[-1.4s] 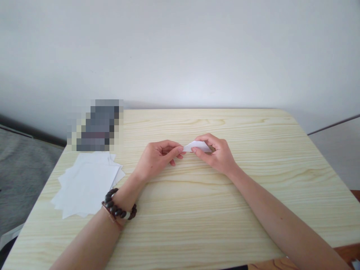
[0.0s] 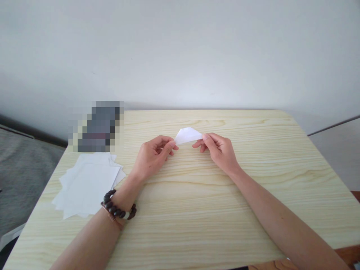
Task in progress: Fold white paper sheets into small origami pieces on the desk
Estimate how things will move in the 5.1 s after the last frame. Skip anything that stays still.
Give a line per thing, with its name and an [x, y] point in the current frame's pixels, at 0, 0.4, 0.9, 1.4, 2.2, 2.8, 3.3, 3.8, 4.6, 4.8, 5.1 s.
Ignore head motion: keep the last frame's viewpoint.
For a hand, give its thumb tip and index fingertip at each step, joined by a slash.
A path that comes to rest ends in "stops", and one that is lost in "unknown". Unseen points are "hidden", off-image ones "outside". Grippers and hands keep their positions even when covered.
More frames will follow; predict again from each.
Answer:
folded white origami paper: [188, 136] [189, 138] [179, 144] [182, 147] [184, 150] [182, 152] [185, 152] [186, 157] [183, 156] [183, 157] [186, 155]
left hand: [177, 143]/[176, 145] [182, 151]/[176, 132] [185, 152]/[180, 134] [187, 154]/[184, 139] [187, 155]/[185, 144] [179, 152]/[182, 141] [184, 153]/[182, 141] [183, 156]/[186, 146] [179, 152]/[184, 148] [181, 152]/[185, 147] [186, 159]/[184, 143]
right hand: [203, 136]/[197, 145] [203, 135]/[197, 147] [194, 146]/[190, 156] [191, 152]/[192, 147] [195, 148]/[191, 148] [187, 153]/[195, 163] [190, 149]/[196, 161] [189, 152]/[191, 160] [188, 153]/[193, 161] [190, 154]/[185, 147] [194, 152]/[187, 150]

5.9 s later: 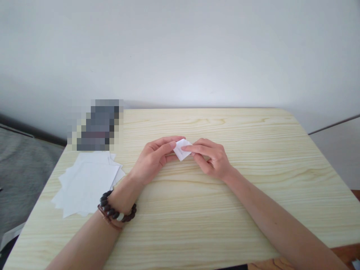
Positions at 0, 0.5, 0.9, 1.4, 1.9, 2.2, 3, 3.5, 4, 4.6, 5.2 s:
folded white origami paper: [183, 150] [182, 148] [182, 150] [182, 152] [183, 155] [183, 157] [183, 158] [183, 158] [184, 159] [184, 159] [185, 150]
left hand: [176, 143]/[183, 140] [178, 142]/[181, 140] [180, 144]/[180, 143] [182, 144]/[183, 141] [182, 146]/[182, 146] [183, 147]/[183, 148] [184, 149]/[184, 149] [184, 149]/[184, 149] [185, 150]/[185, 151] [186, 151]/[185, 151] [185, 150]/[182, 141]
right hand: [195, 153]/[181, 152] [192, 154]/[185, 143] [193, 154]/[186, 146] [191, 151]/[186, 149] [194, 150]/[190, 151] [193, 150]/[190, 152] [194, 153]/[189, 153] [192, 154]/[188, 151] [192, 153]/[190, 154] [194, 156]/[190, 153] [191, 152]/[192, 150]

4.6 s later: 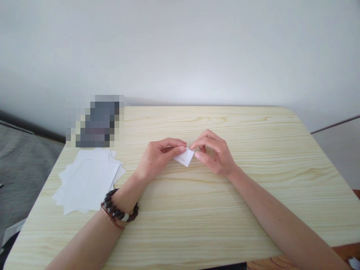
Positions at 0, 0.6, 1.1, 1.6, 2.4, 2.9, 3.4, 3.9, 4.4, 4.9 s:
folded white origami paper: [185, 157] [186, 148] [187, 151] [195, 154] [192, 155] [189, 149] stops
left hand: [187, 149]/[186, 149] [187, 148]/[183, 139] [186, 147]/[181, 143] [192, 154]/[188, 147] [189, 149]/[186, 146] [186, 148]/[183, 146] [187, 149]/[184, 144] [186, 146]/[184, 142] [185, 147]/[184, 145] [185, 146]/[181, 144]
right hand: [195, 154]/[192, 151] [193, 150]/[193, 148] [195, 156]/[191, 145] [194, 148]/[196, 149] [196, 152]/[193, 148] [193, 150]/[193, 148] [191, 150]/[190, 149] [194, 152]/[190, 148] [195, 148]/[190, 147] [195, 151]/[189, 144]

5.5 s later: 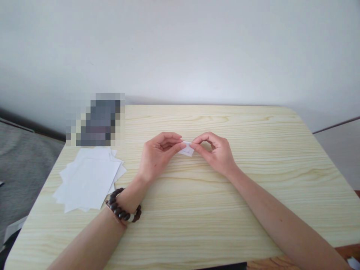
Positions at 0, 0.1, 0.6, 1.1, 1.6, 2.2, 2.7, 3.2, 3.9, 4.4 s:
left hand: [187, 145]/[181, 139] [187, 145]/[184, 138] [187, 145]/[184, 142] [191, 148]/[188, 147] [187, 153]/[187, 147] [186, 154]/[188, 151] [188, 157]/[188, 152] [184, 152]/[187, 149] [182, 147]/[184, 149] [180, 146]/[184, 145]
right hand: [192, 145]/[194, 146] [193, 144]/[196, 144] [194, 144]/[198, 142] [194, 144]/[197, 144] [194, 144]/[193, 143] [196, 152]/[191, 151] [194, 151]/[194, 152] [196, 150]/[192, 150] [194, 150]/[194, 149] [194, 146]/[194, 148]

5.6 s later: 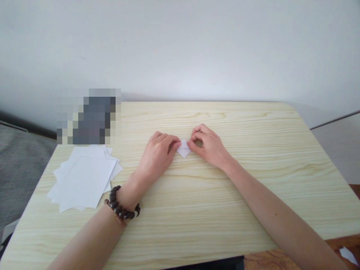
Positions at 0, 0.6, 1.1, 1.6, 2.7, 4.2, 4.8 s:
left hand: [179, 143]/[180, 144] [179, 145]/[185, 142] [179, 145]/[184, 142] [179, 145]/[184, 138] [179, 143]/[180, 140] [174, 148]/[182, 148] [179, 145]/[177, 145]
right hand: [188, 142]/[192, 146] [190, 145]/[193, 144] [190, 145]/[194, 145] [187, 153]/[185, 145] [192, 142]/[189, 144] [193, 149]/[183, 150] [196, 149]/[188, 149]

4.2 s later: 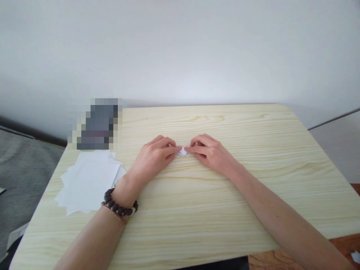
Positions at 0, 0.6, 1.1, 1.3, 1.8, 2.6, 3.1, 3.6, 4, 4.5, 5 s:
left hand: [175, 151]/[182, 150] [180, 148]/[177, 148] [181, 148]/[179, 148] [181, 147]/[178, 147] [181, 146]/[178, 148] [186, 151]/[183, 151] [184, 149]/[182, 148] [184, 147]/[184, 146] [185, 148]/[184, 146] [185, 147]/[182, 146] [188, 151]/[184, 148]
right hand: [193, 151]/[183, 152] [196, 152]/[188, 151] [189, 148]/[189, 146] [190, 147]/[192, 143] [192, 145]/[192, 148] [191, 150]/[192, 153] [192, 147]/[189, 149] [191, 147]/[189, 148] [192, 145]/[189, 146] [192, 147]/[190, 149] [191, 150]/[189, 152]

